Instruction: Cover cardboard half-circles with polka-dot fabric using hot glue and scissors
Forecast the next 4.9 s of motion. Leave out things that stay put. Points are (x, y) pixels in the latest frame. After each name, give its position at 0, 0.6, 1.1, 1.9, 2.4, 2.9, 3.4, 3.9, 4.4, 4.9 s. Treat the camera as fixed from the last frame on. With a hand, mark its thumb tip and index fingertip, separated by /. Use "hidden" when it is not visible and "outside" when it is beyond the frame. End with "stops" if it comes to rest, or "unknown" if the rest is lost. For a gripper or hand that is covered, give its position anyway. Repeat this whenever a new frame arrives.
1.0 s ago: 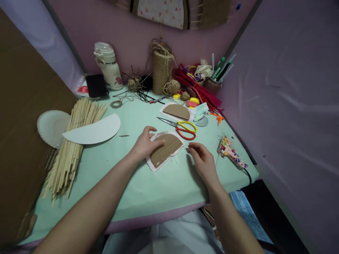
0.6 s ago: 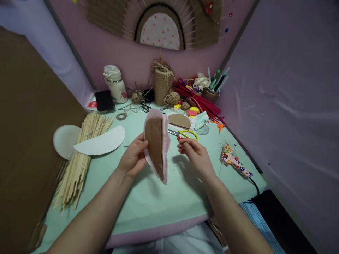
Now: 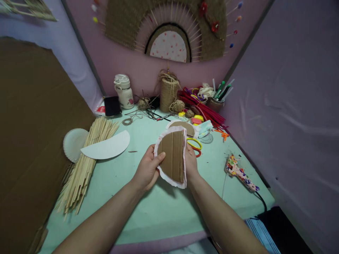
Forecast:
cardboard half-circle with polka-dot fabric: (172, 156) (171, 157) (171, 156) (173, 159) (169, 153) (166, 152) (167, 153) (159, 148) (159, 148) (155, 148)
left hand: (166, 151)/(163, 146) (166, 152)/(161, 148) (166, 154)/(161, 149) (169, 156)/(164, 152) (162, 149)/(160, 144) (162, 150)/(155, 147) (161, 149)/(156, 145) (156, 147)/(149, 145) (159, 148)/(157, 141) (160, 153)/(153, 140)

